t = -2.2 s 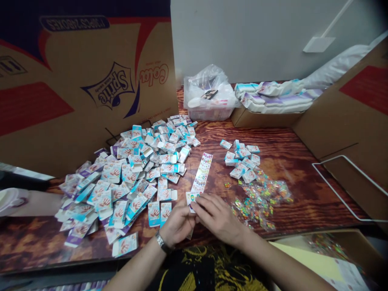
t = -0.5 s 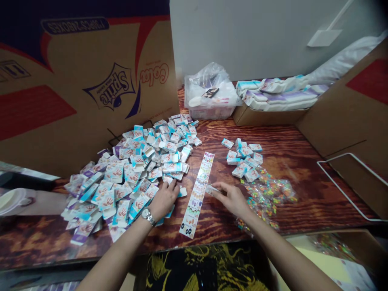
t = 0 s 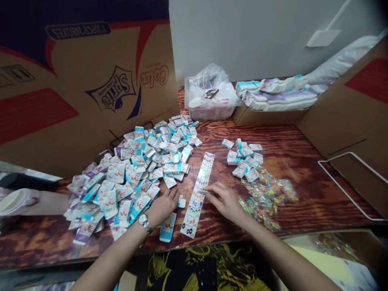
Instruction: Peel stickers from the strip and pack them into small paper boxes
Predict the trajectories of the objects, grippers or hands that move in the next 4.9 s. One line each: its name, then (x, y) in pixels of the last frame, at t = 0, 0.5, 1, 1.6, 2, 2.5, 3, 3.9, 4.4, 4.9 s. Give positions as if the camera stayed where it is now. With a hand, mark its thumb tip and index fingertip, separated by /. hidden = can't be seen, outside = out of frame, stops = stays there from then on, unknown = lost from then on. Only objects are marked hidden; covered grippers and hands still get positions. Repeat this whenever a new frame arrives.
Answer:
colorful sticker strip: (204, 192) (192, 193) (191, 200) (192, 204) (196, 198) hidden hidden hidden hidden hidden
small white and blue paper box: (178, 202) (183, 197) (186, 204) (190, 210) (194, 205) (195, 205) (197, 205) (196, 200) (251, 165) (244, 165)
left hand: (170, 201)/(181, 194) (177, 201)/(186, 188) (189, 210)/(191, 193) (195, 216)/(195, 203) (191, 212)/(196, 195) (194, 210)/(198, 192) (193, 209)/(198, 197) (194, 206)/(190, 188) (196, 218)/(200, 204) (200, 220)/(203, 206)
right hand: (207, 194)/(203, 192) (200, 198)/(194, 196) (198, 208)/(196, 209) (200, 211)/(192, 209) (200, 200)/(200, 196) (203, 202)/(198, 200) (200, 199)/(196, 197) (202, 207)/(195, 194) (242, 169)/(240, 160) (202, 191)/(199, 182)

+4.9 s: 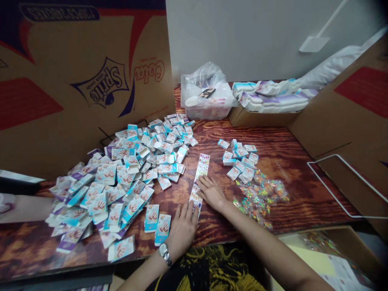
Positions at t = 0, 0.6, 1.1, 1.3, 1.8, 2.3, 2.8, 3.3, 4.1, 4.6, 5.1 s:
colorful sticker strip: (196, 192) (186, 220) (198, 213) (196, 212) (188, 218) (208, 229) (229, 209) (219, 200) (210, 204) (196, 213) (184, 229)
small white and blue paper box: (162, 229) (162, 229) (162, 229) (162, 229) (162, 229) (162, 229) (162, 229) (162, 230) (180, 206) (185, 215) (187, 215)
left hand: (196, 221)/(199, 207) (185, 193)/(196, 197) (202, 225)/(204, 210) (200, 222)/(204, 208) (190, 213)/(194, 205) (201, 228)/(198, 203) (199, 223)/(202, 211) (156, 219)/(162, 208) (179, 213)/(183, 202) (179, 203)/(193, 216) (181, 200)/(193, 213)
right hand: (198, 191)/(195, 182) (204, 233)/(190, 232) (200, 194)/(193, 190) (200, 193)/(193, 189) (201, 217)/(192, 214) (201, 223)/(198, 220) (228, 207)/(226, 205) (220, 197)/(222, 199) (209, 198)/(207, 198) (203, 210)/(196, 206) (201, 206)/(194, 203)

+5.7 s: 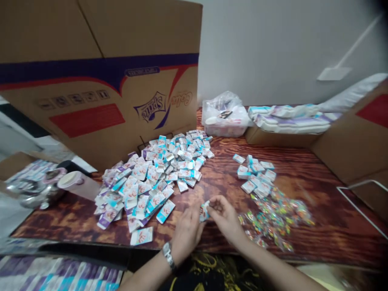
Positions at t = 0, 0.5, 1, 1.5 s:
small white and blue paper box: (204, 212) (206, 217) (198, 215) (192, 212)
left hand: (202, 222)/(204, 204) (203, 224)/(205, 205) (193, 221)/(198, 205) (191, 218)/(188, 199)
right hand: (209, 206)/(212, 204) (215, 219)/(208, 216) (202, 211)/(197, 207) (198, 210)/(192, 210)

